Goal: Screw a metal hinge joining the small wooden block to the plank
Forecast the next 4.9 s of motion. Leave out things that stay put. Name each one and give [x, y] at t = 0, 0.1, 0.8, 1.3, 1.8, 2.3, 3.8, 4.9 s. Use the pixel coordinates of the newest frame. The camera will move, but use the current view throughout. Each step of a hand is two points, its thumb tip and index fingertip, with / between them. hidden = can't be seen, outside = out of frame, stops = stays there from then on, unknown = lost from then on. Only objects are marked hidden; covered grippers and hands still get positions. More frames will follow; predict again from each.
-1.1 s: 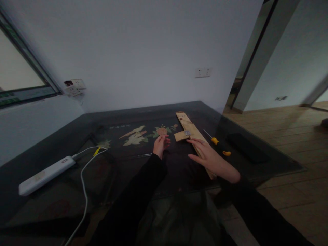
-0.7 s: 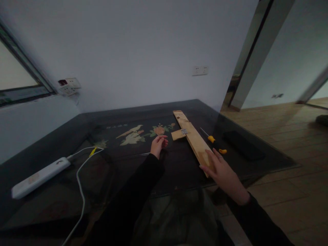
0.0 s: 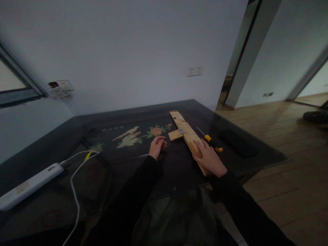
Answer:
long wooden plank with metal hinge: [192, 139] [191, 138] [182, 139] [170, 141] [169, 141] [170, 141] [170, 151] [170, 151]
small wooden block: [174, 135] [174, 135] [167, 136] [152, 142] [152, 143] [152, 143] stops
left hand: [164, 139]/[165, 139] [166, 140]/[166, 140] [168, 142]/[168, 141] [165, 142]/[167, 141] [167, 146]/[170, 144] [168, 147]/[171, 146] [169, 154]/[167, 150] [159, 146]/[156, 137]
right hand: [194, 154]/[194, 141] [194, 154]/[193, 142] [185, 157]/[183, 147] [171, 164]/[169, 153] [166, 167]/[167, 156] [165, 167]/[168, 155] [159, 140]/[160, 138] [155, 137]/[156, 135]

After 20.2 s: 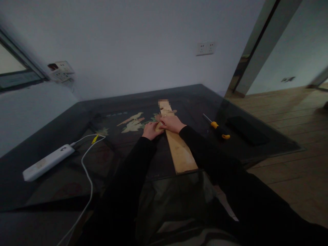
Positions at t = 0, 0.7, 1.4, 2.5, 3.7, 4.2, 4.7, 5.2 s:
small wooden block: [159, 127] [159, 128] [135, 128] stops
left hand: [163, 131]/[159, 123] [163, 132]/[159, 123] [143, 129]/[134, 125] [164, 125]/[162, 128] [161, 119]/[163, 120] [155, 129]/[156, 125] [137, 139]/[139, 139] [135, 144]/[138, 140]
right hand: [159, 128]/[162, 124] [160, 123]/[162, 123] [161, 121]/[164, 122] [162, 120]/[163, 121] [161, 124]/[159, 122] [162, 120]/[161, 120] [167, 125]/[166, 126] [167, 126]/[166, 127]

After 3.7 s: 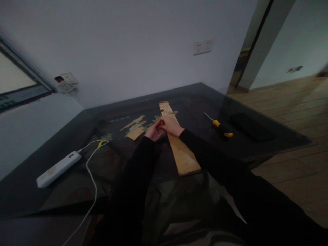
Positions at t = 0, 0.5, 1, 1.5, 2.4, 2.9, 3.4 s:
left hand: [160, 122]/[163, 122] [155, 131]/[156, 128] [138, 143]/[140, 142] [136, 147]/[139, 143] [133, 145]/[134, 144] [133, 138]/[133, 136] [130, 135]/[131, 132]
right hand: [161, 126]/[159, 125] [161, 122]/[160, 122] [167, 127]/[166, 128] stops

